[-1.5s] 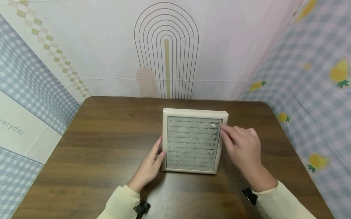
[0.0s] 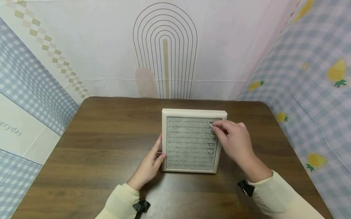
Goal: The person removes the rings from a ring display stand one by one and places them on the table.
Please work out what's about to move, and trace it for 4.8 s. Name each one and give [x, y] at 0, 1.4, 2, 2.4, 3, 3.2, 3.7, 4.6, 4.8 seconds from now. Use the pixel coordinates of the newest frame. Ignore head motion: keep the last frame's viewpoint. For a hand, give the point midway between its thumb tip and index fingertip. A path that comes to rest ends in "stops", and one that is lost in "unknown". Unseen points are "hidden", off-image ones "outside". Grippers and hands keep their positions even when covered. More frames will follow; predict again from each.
wide silver ring: [212, 125] [222, 130] [226, 135] [227, 142] [230, 146] [230, 149] [232, 152] stops
right hand: [213, 127] [223, 133] [228, 137] [229, 144] [232, 147] [232, 150] [233, 152] [231, 152] [230, 150]

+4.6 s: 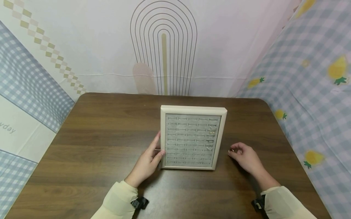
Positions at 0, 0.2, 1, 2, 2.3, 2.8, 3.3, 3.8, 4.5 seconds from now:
silver band ring: [212, 127] [212, 127] [212, 127] [211, 127] [212, 127] [214, 129] [218, 130] [223, 135] [228, 146]
right hand: [230, 149] [229, 147] [222, 132] [212, 128] [213, 129] [217, 131] [220, 134] [225, 139] [229, 149]

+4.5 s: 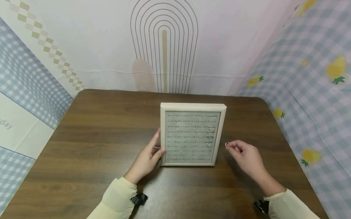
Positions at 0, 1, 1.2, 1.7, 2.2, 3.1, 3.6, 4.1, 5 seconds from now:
silver band ring: [227, 144] [229, 155] stops
right hand: [228, 147] [230, 157] [230, 158] [230, 160] [230, 155] [221, 136] [214, 130] [213, 131] [211, 134]

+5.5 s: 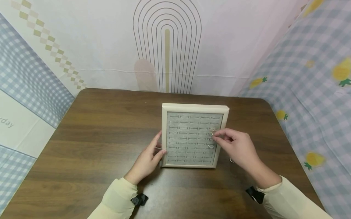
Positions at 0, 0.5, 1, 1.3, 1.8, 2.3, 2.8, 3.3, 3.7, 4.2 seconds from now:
gold ring: [214, 133] [217, 138] [222, 147] [225, 153] [231, 161] [233, 165] [233, 168] stops
right hand: [215, 138] [218, 143] [222, 152] [224, 159] [231, 165] [233, 169] [232, 171] [233, 169] [231, 160] [224, 146]

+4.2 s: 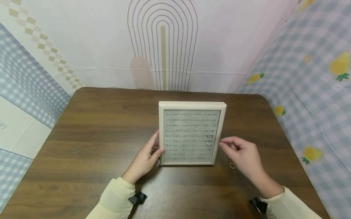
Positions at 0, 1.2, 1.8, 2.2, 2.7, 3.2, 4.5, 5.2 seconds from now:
thin silver ring: [210, 132] [212, 133] [217, 137] [223, 144] [229, 161] [232, 173] stops
right hand: [221, 144] [213, 134] [218, 140] [223, 148] [229, 164] [232, 176] [226, 152] [211, 138]

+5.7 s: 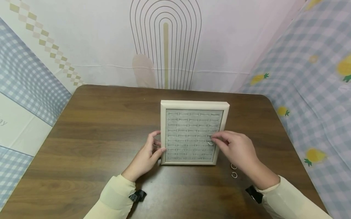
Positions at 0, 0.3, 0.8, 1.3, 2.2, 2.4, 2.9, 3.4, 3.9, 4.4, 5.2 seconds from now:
thin dark ring: [211, 137] [214, 138] [222, 139] [232, 141] [239, 146] [239, 147] [241, 149] hidden hidden hidden hidden
right hand: [213, 139] [216, 140] [224, 141] [233, 142] [239, 149] [240, 150] [240, 151] [234, 144] [220, 146] [210, 145] [215, 147]

